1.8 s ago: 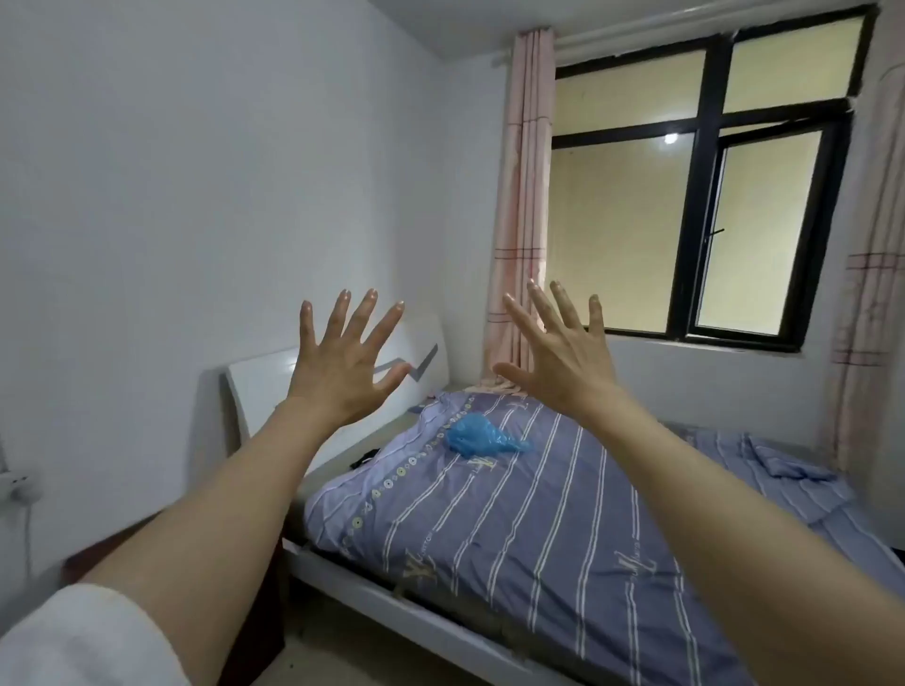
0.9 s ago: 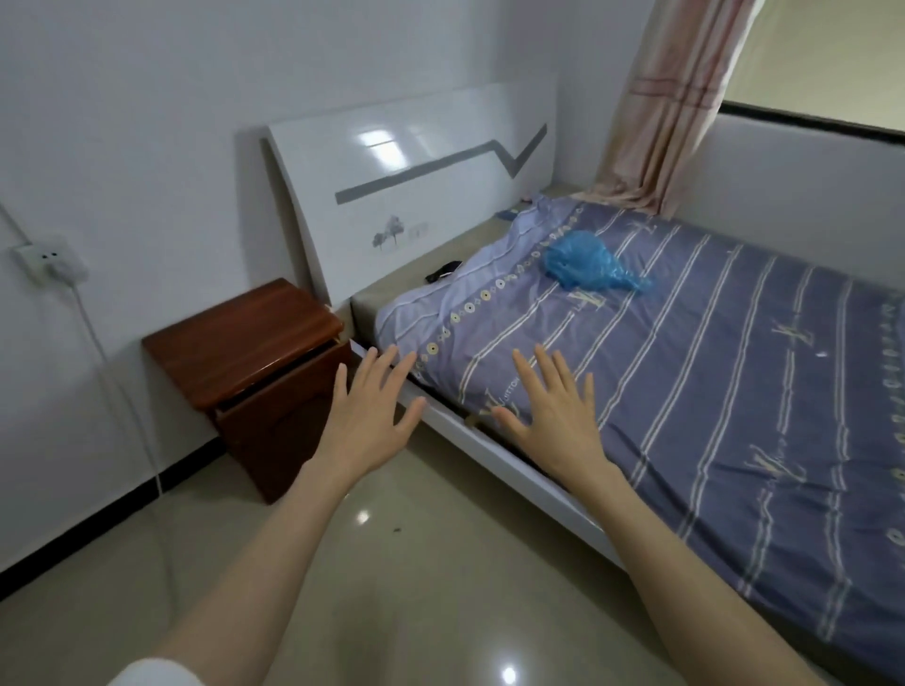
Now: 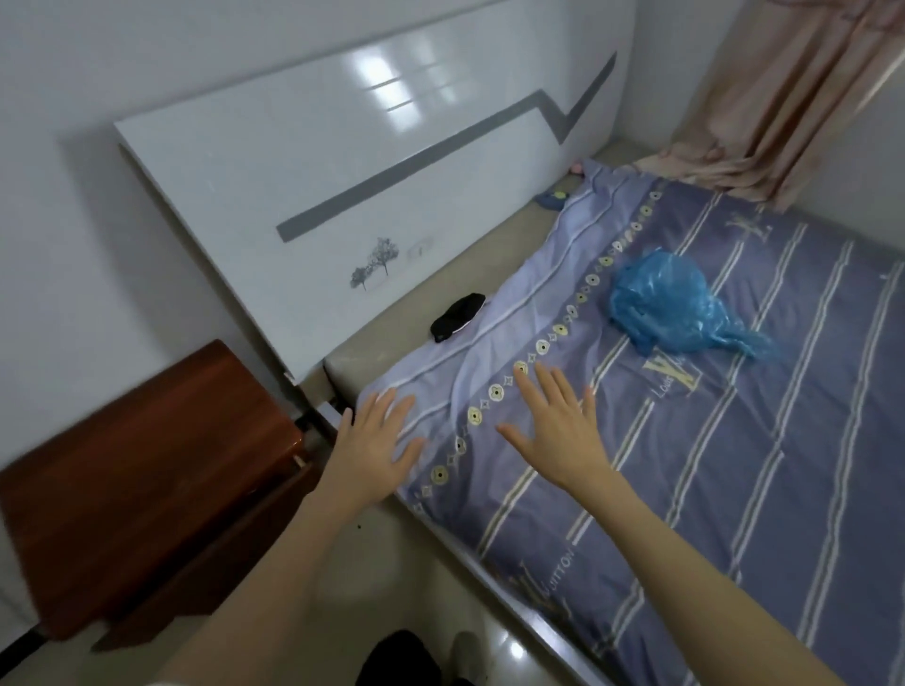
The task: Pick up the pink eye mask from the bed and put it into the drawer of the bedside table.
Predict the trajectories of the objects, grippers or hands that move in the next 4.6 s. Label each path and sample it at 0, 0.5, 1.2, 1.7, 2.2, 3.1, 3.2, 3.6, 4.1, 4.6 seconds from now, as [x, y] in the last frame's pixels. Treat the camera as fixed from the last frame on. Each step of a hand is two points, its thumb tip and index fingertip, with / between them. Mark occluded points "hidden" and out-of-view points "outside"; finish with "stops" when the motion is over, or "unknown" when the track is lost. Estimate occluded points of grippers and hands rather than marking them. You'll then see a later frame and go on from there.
pink eye mask: [457, 317] [457, 317] [465, 303] [498, 334] [492, 380] [140, 463] [128, 465] [161, 449] [135, 476] [57, 543]
left hand: [426, 432]/[409, 395] [424, 347]/[425, 330] [441, 318]/[440, 319] [470, 358]/[476, 348] [388, 345]/[394, 350] outside outside [48, 532]/[67, 570] [92, 526]/[71, 464] [67, 519]/outside
right hand: [497, 417]/[519, 361] [474, 343]/[493, 320] [470, 355]/[487, 339] [505, 350]/[497, 345] [524, 395]/[504, 382] [174, 426]/[167, 421] [167, 422]/[165, 416] [187, 393]/[186, 389] [163, 438]/[146, 423] [102, 523]/[78, 521]

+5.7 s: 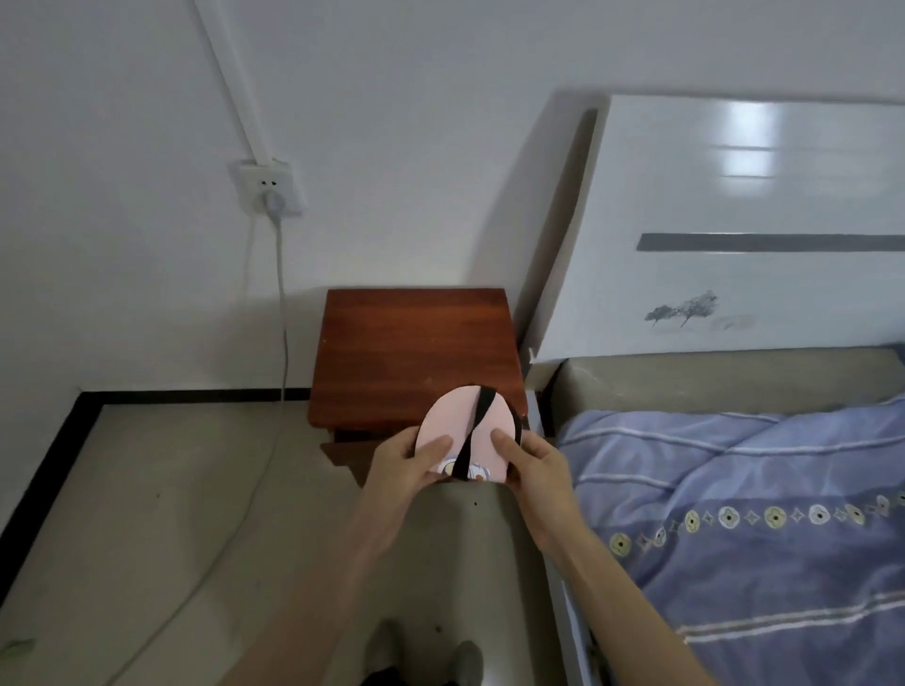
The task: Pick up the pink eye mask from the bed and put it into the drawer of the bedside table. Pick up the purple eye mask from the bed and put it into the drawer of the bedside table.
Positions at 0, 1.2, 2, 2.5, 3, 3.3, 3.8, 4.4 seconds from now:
pink eye mask: [470, 433] [439, 506] [370, 451] stops
wooden bedside table drawer: [417, 455] [422, 473] stops
left hand: [452, 440]/[454, 433] [366, 490]/[368, 477] [349, 498]/[356, 484] [372, 498]/[375, 471] outside outside unknown
right hand: [491, 437]/[482, 438] [443, 487]/[447, 471] [385, 457]/[385, 448] [428, 481]/[440, 466] outside unknown

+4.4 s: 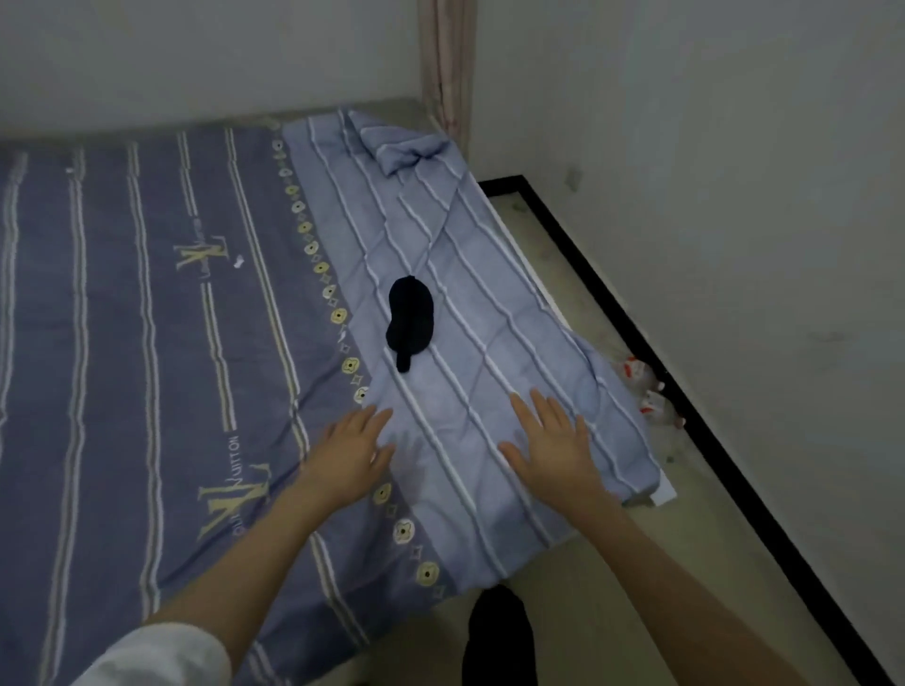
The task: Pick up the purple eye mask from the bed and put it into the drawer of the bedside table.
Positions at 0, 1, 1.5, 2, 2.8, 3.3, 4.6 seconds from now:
purple eye mask: [410, 318] [412, 310] [418, 362] [372, 264] [164, 626] hidden hidden
left hand: [391, 443]/[384, 405] [408, 354]/[410, 356] [408, 298]/[407, 301] [323, 179]/[333, 175] outside unknown
right hand: [499, 439]/[515, 391] [482, 388]/[484, 355] [455, 383]/[448, 348] [404, 311]/[381, 262] [127, 504]/[140, 533] unknown

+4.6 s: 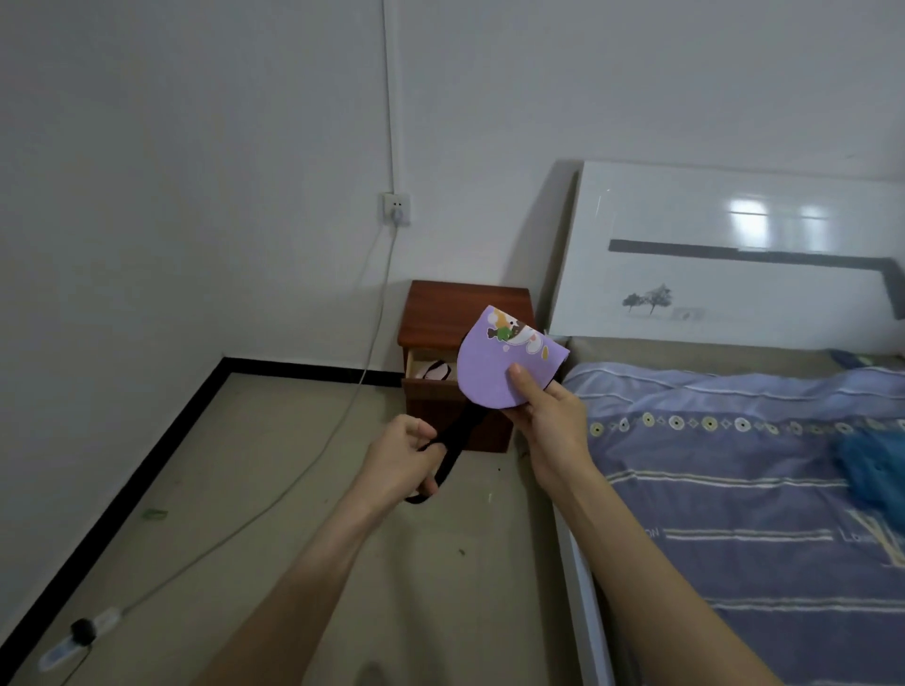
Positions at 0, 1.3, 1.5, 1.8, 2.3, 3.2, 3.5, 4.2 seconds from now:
purple eye mask: [506, 359] [499, 271] [496, 276] [482, 294] [482, 365] [478, 374] stops
wooden bedside table drawer: [455, 385] [455, 385] [455, 385] [455, 385] [455, 385] [455, 385] [463, 386] [466, 365]
left hand: [442, 445]/[437, 441] [486, 252]/[486, 232] [490, 255]/[487, 239] [482, 273]/[485, 268] [451, 360]/[451, 356] [438, 395]/[446, 383] [438, 391]/[441, 384] [443, 369]/[444, 339]
right hand: [511, 369]/[510, 364] [503, 267]/[499, 266] [501, 272]/[496, 270] [493, 281]/[489, 288] [494, 358]/[492, 361] [487, 374]/[486, 373] [489, 395]/[492, 390] [489, 370]/[494, 344]

